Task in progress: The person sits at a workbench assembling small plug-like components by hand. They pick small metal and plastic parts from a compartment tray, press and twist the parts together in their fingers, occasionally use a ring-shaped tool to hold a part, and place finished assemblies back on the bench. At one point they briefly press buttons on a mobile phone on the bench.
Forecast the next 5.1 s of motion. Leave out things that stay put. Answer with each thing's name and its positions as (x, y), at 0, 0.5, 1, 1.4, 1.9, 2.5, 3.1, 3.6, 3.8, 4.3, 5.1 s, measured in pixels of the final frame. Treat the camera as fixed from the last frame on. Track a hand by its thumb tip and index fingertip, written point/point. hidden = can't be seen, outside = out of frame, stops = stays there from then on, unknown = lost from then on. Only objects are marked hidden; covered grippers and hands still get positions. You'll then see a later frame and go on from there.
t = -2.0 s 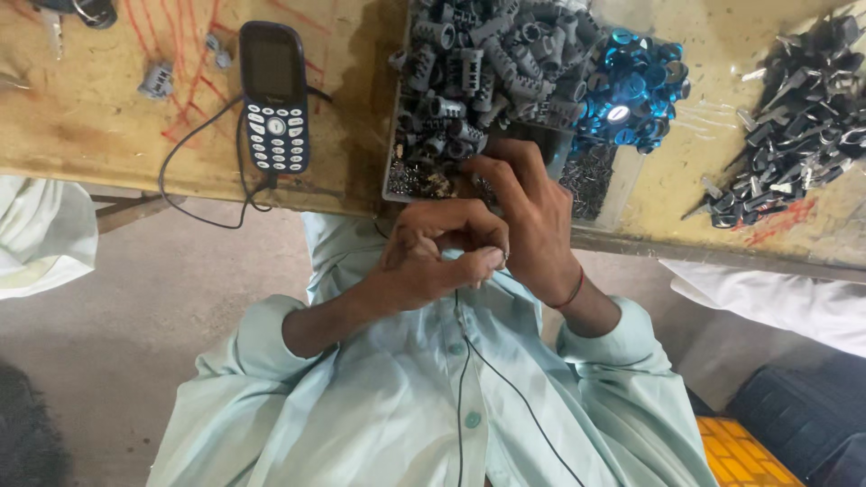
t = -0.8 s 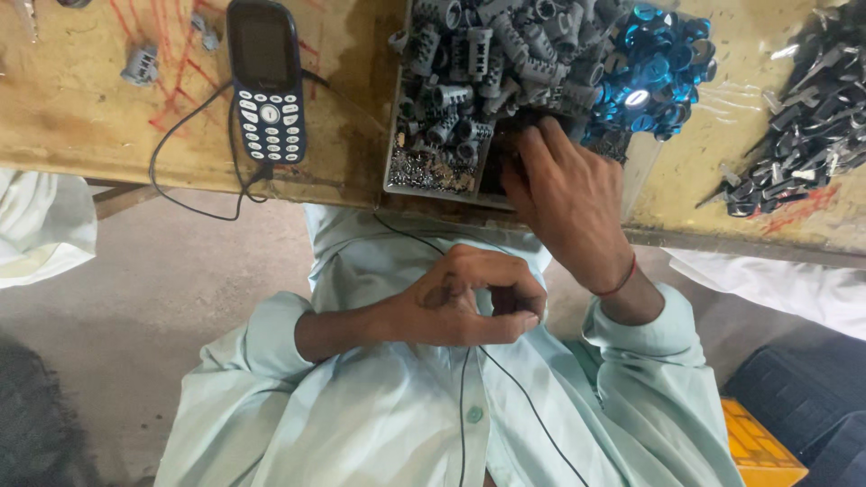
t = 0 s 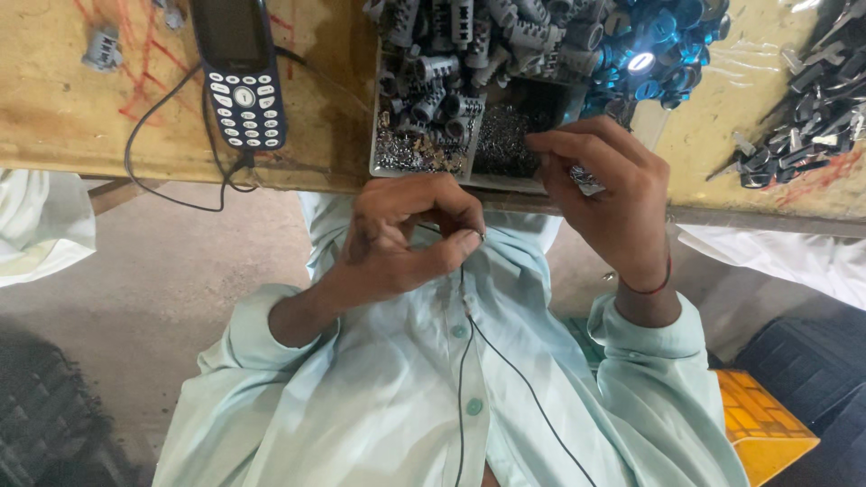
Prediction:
grey lock cylinder: hidden hidden hidden hidden hidden hidden hidden hidden (513, 178) (526, 213) (524, 223)
left hand: (467, 237)/(469, 231) (480, 235)/(481, 227) (514, 220)/(519, 209) (514, 227)/(520, 214) (504, 223)/(508, 205) (467, 249)/(473, 242) (478, 253)/(478, 246) (492, 248)/(492, 243) (484, 245)/(485, 236) (502, 225)/(494, 215) (508, 230)/(489, 232)
right hand: (546, 161)/(537, 135) (566, 170)/(565, 159) (528, 229)/(546, 214) (540, 231)/(540, 224) (525, 228)/(526, 219) (493, 169)/(500, 150) (471, 149)/(459, 123) (499, 168)/(469, 138) (522, 182)/(526, 169) (544, 193)/(529, 174) (544, 217)/(518, 198)

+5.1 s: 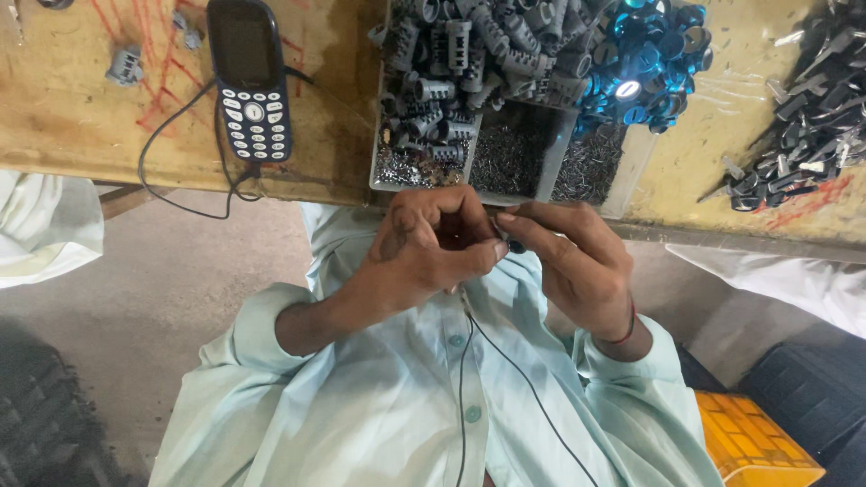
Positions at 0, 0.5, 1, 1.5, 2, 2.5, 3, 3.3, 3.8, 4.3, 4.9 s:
grey lock cylinder: (514, 242) (506, 234) (513, 232) (520, 229) (528, 226) (544, 233) (520, 233) (516, 224) (538, 227) (559, 230) (704, 133)
shiny blue lock cap: hidden hidden hidden hidden (606, 168) (542, 232) (522, 234) (520, 226) (527, 243) (600, 204) (704, 148)
black-headed keys on a ring: hidden hidden hidden hidden hidden hidden hidden hidden hidden (604, 233) (701, 173)
left hand: (499, 249)/(482, 250) (498, 240)/(488, 236) (501, 251)/(502, 234) (513, 250)/(520, 243) (500, 246)/(531, 234) (527, 253)/(531, 247) (533, 242)/(548, 218) (527, 235)/(546, 212) (520, 239)/(543, 215) (531, 265)/(553, 209) (412, 206)/(432, 190)
right hand: (534, 237)/(509, 219) (538, 239)/(514, 219) (597, 150)/(606, 149) (615, 168)/(621, 166) (612, 184)/(629, 161) (567, 234)/(571, 225) (724, 132)/(730, 127) (823, 143)/(837, 141) (585, 252)/(595, 201) (610, 242)/(615, 178) (516, 178)/(523, 170)

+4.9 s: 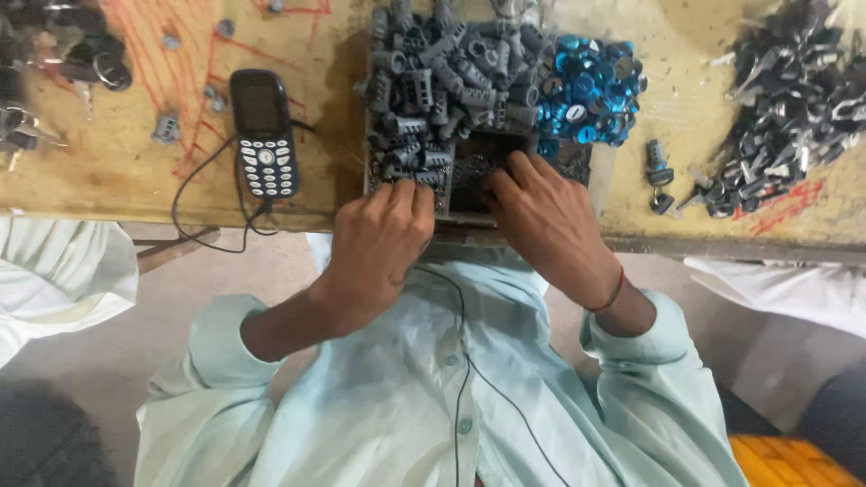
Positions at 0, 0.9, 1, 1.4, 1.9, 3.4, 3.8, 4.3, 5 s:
left hand: (397, 233)/(413, 215) (470, 220)/(464, 207) (486, 223)/(484, 211) (492, 235)/(497, 219) (492, 242)/(504, 220) (501, 233)/(511, 226) (497, 248)/(501, 231) (485, 259)/(493, 254) (482, 246)/(485, 239)
right hand: (488, 201)/(494, 193) (515, 206)/(510, 204) (511, 217)/(505, 212) (520, 226)/(515, 222) (521, 238)/(513, 234) (516, 250)/(520, 243) (517, 250)/(531, 241) (532, 188)/(535, 173) (509, 230)/(507, 219)

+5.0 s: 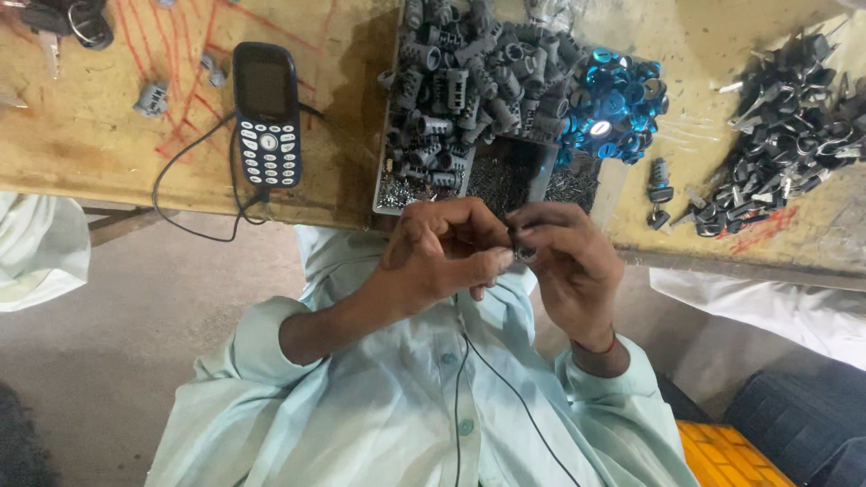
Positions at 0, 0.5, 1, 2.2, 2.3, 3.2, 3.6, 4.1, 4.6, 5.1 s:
grey lock cylinder: (659, 170) (659, 170) (659, 170) (659, 170) (659, 170) (659, 170) (659, 170) (585, 200) (504, 232) (557, 251)
shiny blue lock cap: (659, 184) (659, 184) (659, 184) (659, 184) (659, 184) (659, 184) (659, 184) (591, 212) (517, 243) (592, 251)
black-headed keys on a ring: (659, 206) (659, 206) (659, 206) (659, 206) (659, 206) (659, 206) (659, 206) (691, 238) (544, 271) (605, 237)
grey lock cylinder: (522, 249) (514, 247) (518, 250) (517, 248) (524, 249) (520, 275) (518, 288) (529, 269) (517, 284) (549, 264)
shiny blue lock cap: hidden hidden hidden (568, 201) (562, 235) (540, 271) (529, 289) (540, 269) (530, 284) (584, 271)
left hand: (503, 261)/(505, 252) (502, 247)/(495, 241) (503, 251)/(494, 245) (499, 269)/(517, 257) (500, 271)/(516, 260) (507, 291)/(515, 284) (516, 300)/(539, 268) (532, 279)/(548, 251) (517, 284)/(529, 264) (479, 300)/(480, 294)
right hand: (525, 243)/(528, 233) (522, 247)/(523, 238) (526, 247)/(536, 237) (563, 214)/(584, 203) (566, 249)/(578, 210) (517, 281)/(537, 250) (569, 270)/(576, 235) (689, 250)/(707, 240) (553, 275)/(561, 275) (544, 283)/(559, 222)

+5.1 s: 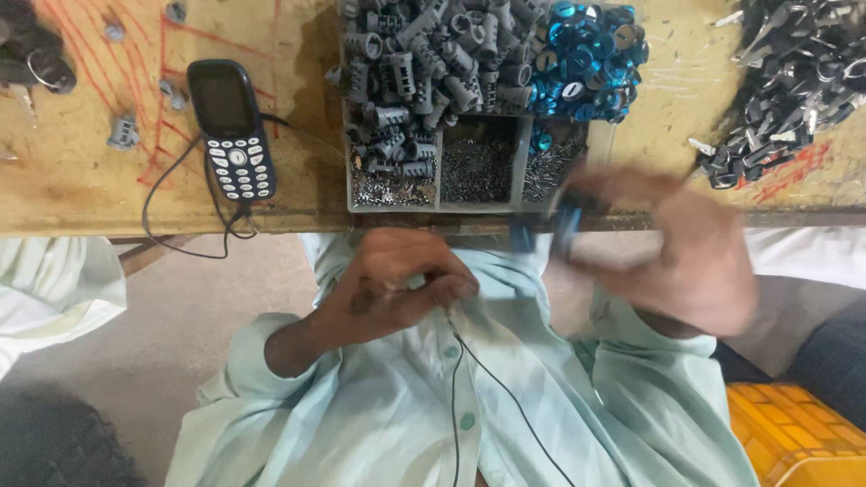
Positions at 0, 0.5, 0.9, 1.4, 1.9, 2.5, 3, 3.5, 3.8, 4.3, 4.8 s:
left hand: (467, 287)/(467, 280) (393, 212)/(399, 206) (410, 222)/(404, 211) (469, 218)/(475, 204) (484, 214)/(494, 194) (471, 225)/(492, 201) (476, 223)/(479, 200) (474, 234)/(471, 215) (473, 237)/(474, 216) (483, 236)/(488, 223) (479, 222)/(489, 214)
right hand: (523, 262)/(530, 196) (498, 191)/(507, 176) (489, 189)/(498, 175) (513, 194)/(503, 197) (513, 201)/(497, 204) (507, 202)/(504, 200) (505, 212)/(507, 204) (492, 229)/(497, 192) (503, 222)/(498, 208) (509, 215)/(514, 202) (569, 193)/(584, 183)

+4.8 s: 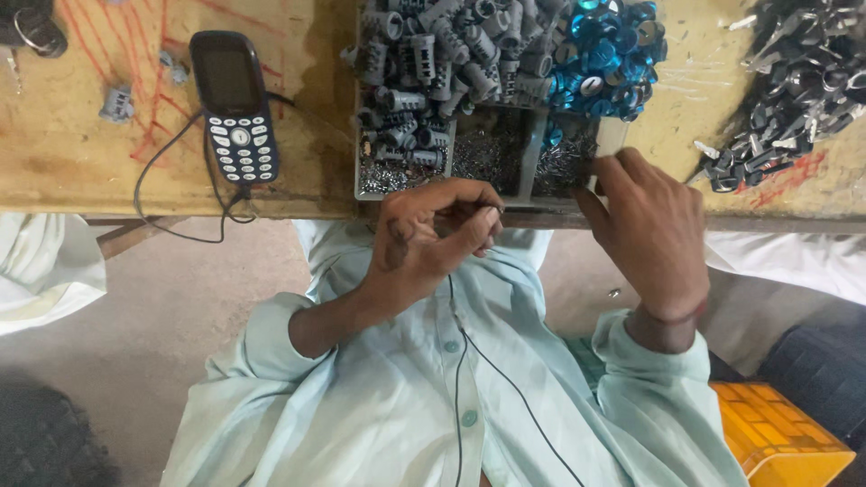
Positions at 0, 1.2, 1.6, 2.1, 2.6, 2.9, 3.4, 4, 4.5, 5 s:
grey lock cylinder: hidden hidden hidden hidden (533, 195) (513, 215) (505, 228) (517, 235) hidden hidden
left hand: (491, 214)/(500, 207) (501, 223)/(507, 211) (492, 220)/(500, 206) (473, 237)/(479, 232) (481, 238)/(489, 230) (495, 225)/(489, 223) (501, 239)/(488, 239) (510, 239)/(513, 219) (516, 247)/(519, 236) (515, 243)/(517, 231)
right hand: (578, 189)/(593, 179) (534, 215)/(521, 212) (536, 215)/(517, 210) (496, 243)/(501, 221) (530, 198)/(516, 169) (531, 209)/(519, 196) (527, 228)/(518, 219) (515, 267)/(530, 218) (563, 156)/(572, 146) (585, 156)/(586, 145)

